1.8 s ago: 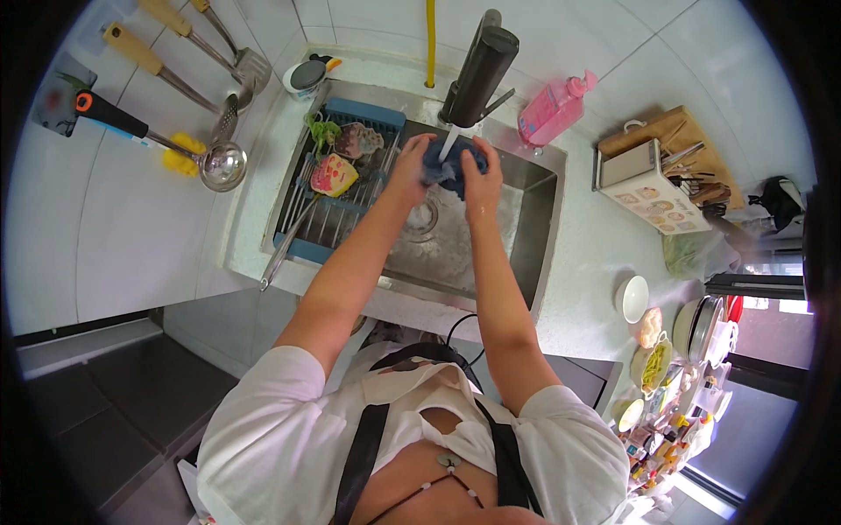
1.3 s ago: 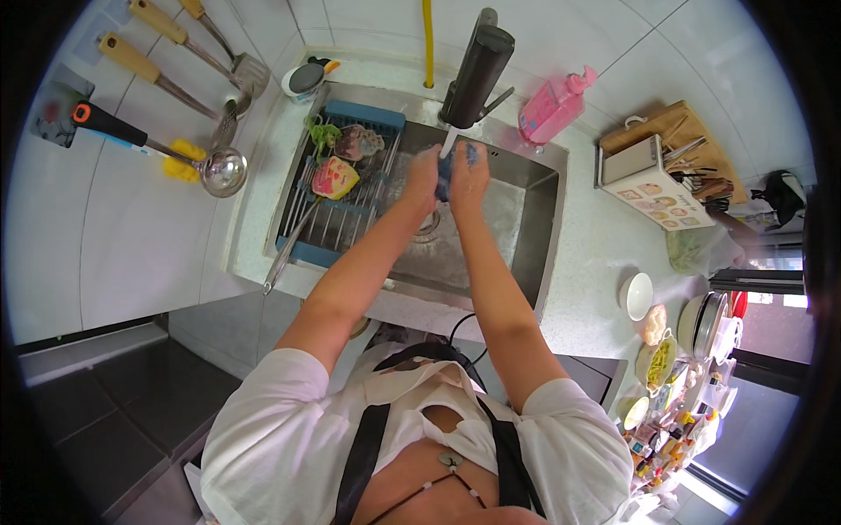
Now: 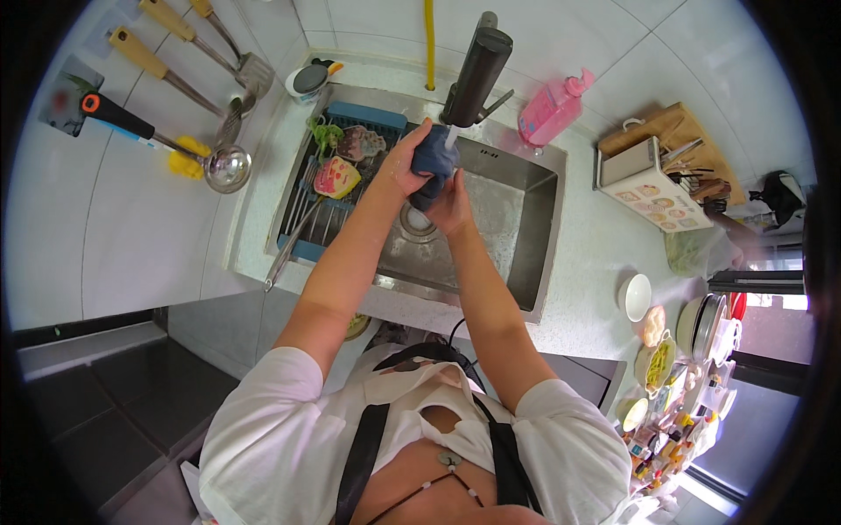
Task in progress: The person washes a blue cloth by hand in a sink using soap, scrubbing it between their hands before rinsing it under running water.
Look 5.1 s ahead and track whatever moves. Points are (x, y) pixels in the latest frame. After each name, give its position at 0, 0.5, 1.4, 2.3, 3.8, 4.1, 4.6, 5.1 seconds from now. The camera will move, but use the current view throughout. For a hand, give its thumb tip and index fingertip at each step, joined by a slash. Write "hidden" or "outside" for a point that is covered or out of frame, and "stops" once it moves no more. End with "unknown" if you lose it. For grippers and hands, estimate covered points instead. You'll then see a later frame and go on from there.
blue cloth: (434, 164) (450, 172) (441, 169) (437, 159) (434, 176) (457, 171) (450, 163) (437, 152)
left hand: (427, 124)/(438, 129) (410, 153)/(424, 159) (438, 145)/(448, 150) (431, 139)/(440, 144) (393, 142)/(428, 149) (401, 158)/(416, 163) (424, 129)/(441, 130) (433, 128)/(441, 134)
right hand: (463, 165)/(433, 162) (459, 143)/(457, 145) (450, 149)/(460, 151) (449, 137)/(450, 140) (466, 170)/(456, 170) (457, 156)/(460, 151) (447, 159)/(471, 138) (447, 142)/(452, 141)

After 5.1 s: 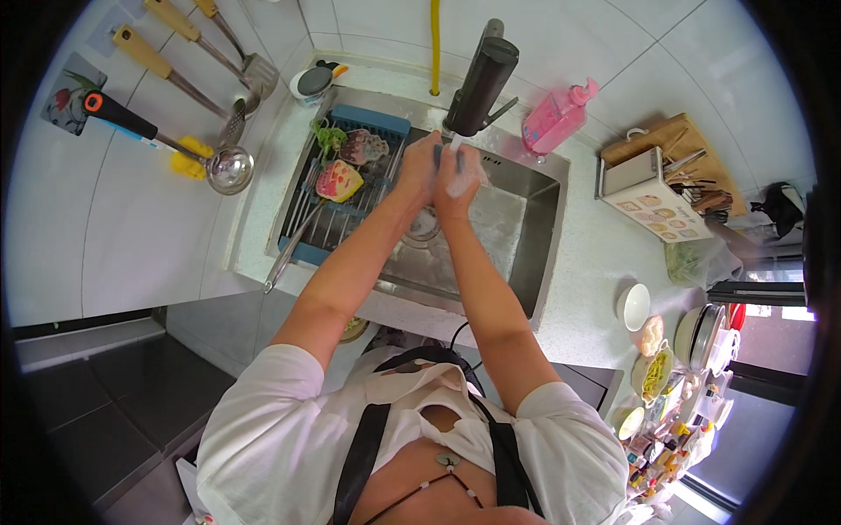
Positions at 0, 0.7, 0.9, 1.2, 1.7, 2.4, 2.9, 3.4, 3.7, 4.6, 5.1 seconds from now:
blue cloth: (440, 159) (449, 186) (441, 187) (448, 192) (442, 190) (438, 186) (437, 182) (454, 165) (454, 161) (457, 176) (449, 167)
left hand: (436, 134)/(444, 140) (437, 143)/(446, 154) (436, 146)/(447, 159) (441, 146)/(452, 160) (439, 147)/(451, 161) (431, 140)/(446, 155) (420, 135)/(422, 130) (426, 150)/(443, 142) (433, 133)/(456, 134) (439, 149)/(444, 162) (395, 119)/(396, 139)
right hand: (450, 149)/(455, 148) (497, 147)/(500, 149) (497, 117)/(510, 118) (488, 109)/(489, 116) (492, 108)/(491, 117) (492, 116)/(495, 120) (452, 180)/(444, 172) (478, 142)/(477, 130) (457, 155)/(474, 135) (488, 141)/(481, 147) (504, 147)/(503, 148)

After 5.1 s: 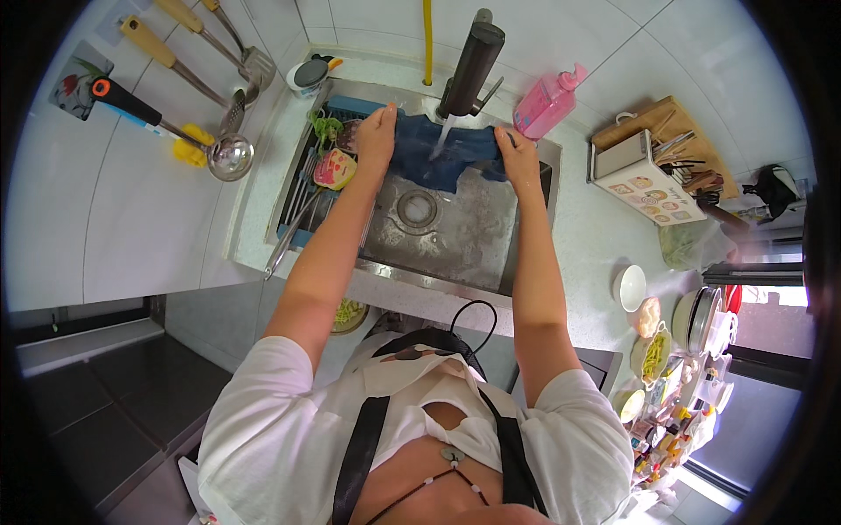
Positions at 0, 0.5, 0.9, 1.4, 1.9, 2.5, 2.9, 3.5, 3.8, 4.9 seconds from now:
blue cloth: (443, 152) (454, 174) (457, 155) (426, 134) (442, 157) (452, 143) (444, 137) (443, 152) (446, 147) (436, 152)
left hand: (391, 107)/(391, 127) (415, 172)/(423, 146) (409, 125)/(408, 115) (418, 109)/(418, 107) (407, 137)/(420, 142) (438, 116)/(446, 130) (437, 121)/(443, 134) (407, 140)/(415, 148) (414, 128)/(434, 127) (398, 118)/(408, 124)
right hand: (496, 132)/(496, 133) (494, 136)/(488, 122) (497, 144)/(491, 134) (432, 170)/(439, 147) (462, 148)/(463, 130) (451, 137)/(458, 131) (457, 125)/(454, 130) (472, 120)/(459, 123) (484, 124)/(473, 118) (474, 131)/(467, 136)

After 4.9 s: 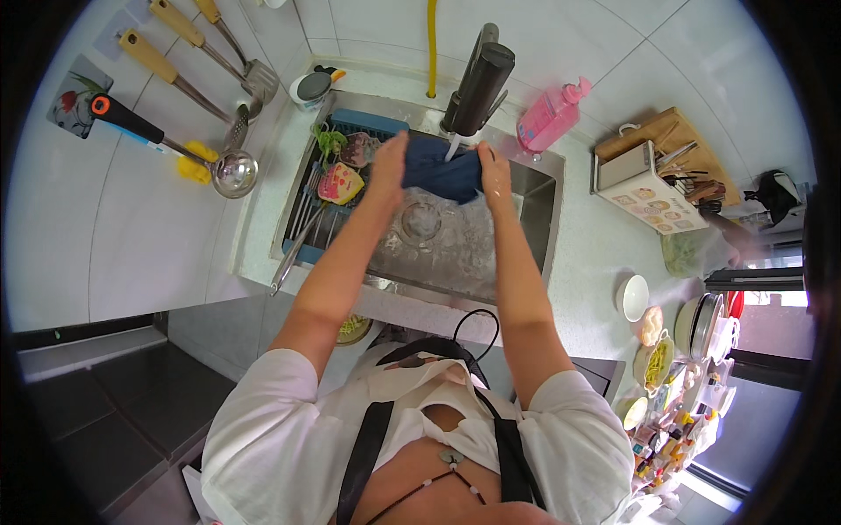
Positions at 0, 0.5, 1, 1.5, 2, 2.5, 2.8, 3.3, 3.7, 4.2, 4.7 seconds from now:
blue cloth: (442, 167) (436, 168) (432, 160) (439, 164) (449, 169) (455, 162) (448, 160) (447, 170) (464, 174) (441, 172) (457, 169)
left hand: (403, 133)/(413, 138) (409, 121)/(410, 129) (407, 114)/(407, 141) (407, 146)/(429, 151) (421, 146)/(434, 157) (428, 130)/(444, 133) (437, 116)/(445, 126) (440, 141)/(450, 148) (433, 168)/(437, 163) (408, 133)/(425, 145) (432, 148)/(455, 150)
right hand: (479, 145)/(472, 149) (453, 215)/(456, 173) (449, 184)/(459, 148) (468, 166)/(469, 140) (456, 164)/(461, 144) (477, 163)/(489, 148) (438, 163)/(461, 147) (459, 137)/(463, 135) (484, 135)/(480, 145) (456, 166)/(461, 150) (474, 136)/(469, 136)

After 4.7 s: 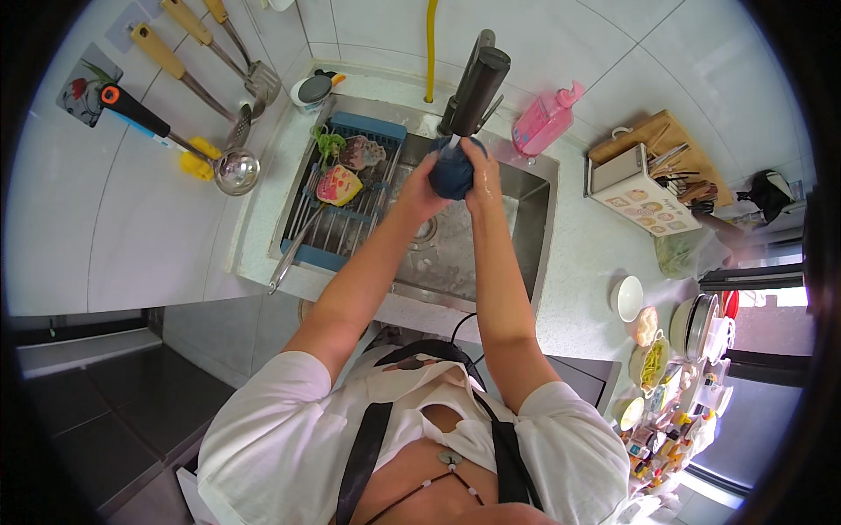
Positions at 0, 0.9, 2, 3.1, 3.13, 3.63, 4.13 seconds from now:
left hand: (429, 151)/(451, 153) (444, 143)/(455, 148) (445, 158)/(442, 149) (414, 150)/(436, 151) (417, 149)/(441, 148) (434, 123)/(444, 138) (434, 140)/(442, 144)
right hand: (469, 139)/(465, 139) (429, 165)/(437, 160) (480, 136)/(464, 128) (470, 143)/(469, 138) (472, 142)/(472, 137) (434, 167)/(450, 153) (450, 152)/(457, 150)

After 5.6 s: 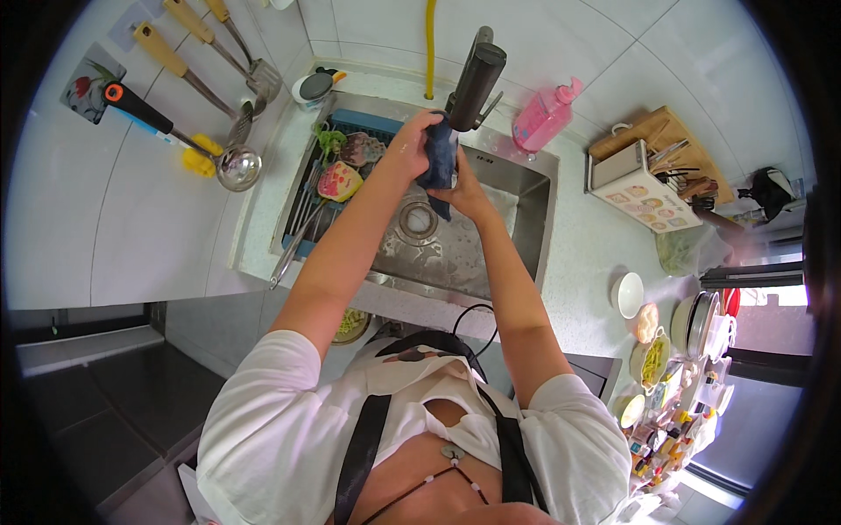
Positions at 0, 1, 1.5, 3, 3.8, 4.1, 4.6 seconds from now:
left hand: (437, 117)/(445, 113) (429, 130)/(441, 134) (430, 121)/(435, 138) (422, 131)/(433, 134) (412, 145)/(434, 150) (429, 122)/(443, 132) (412, 125)/(420, 132)
right hand: (429, 190)/(446, 141) (447, 169)/(463, 140) (455, 140)/(455, 138) (481, 154)/(460, 146) (451, 152)/(454, 133) (486, 143)/(476, 137) (475, 154)/(472, 153)

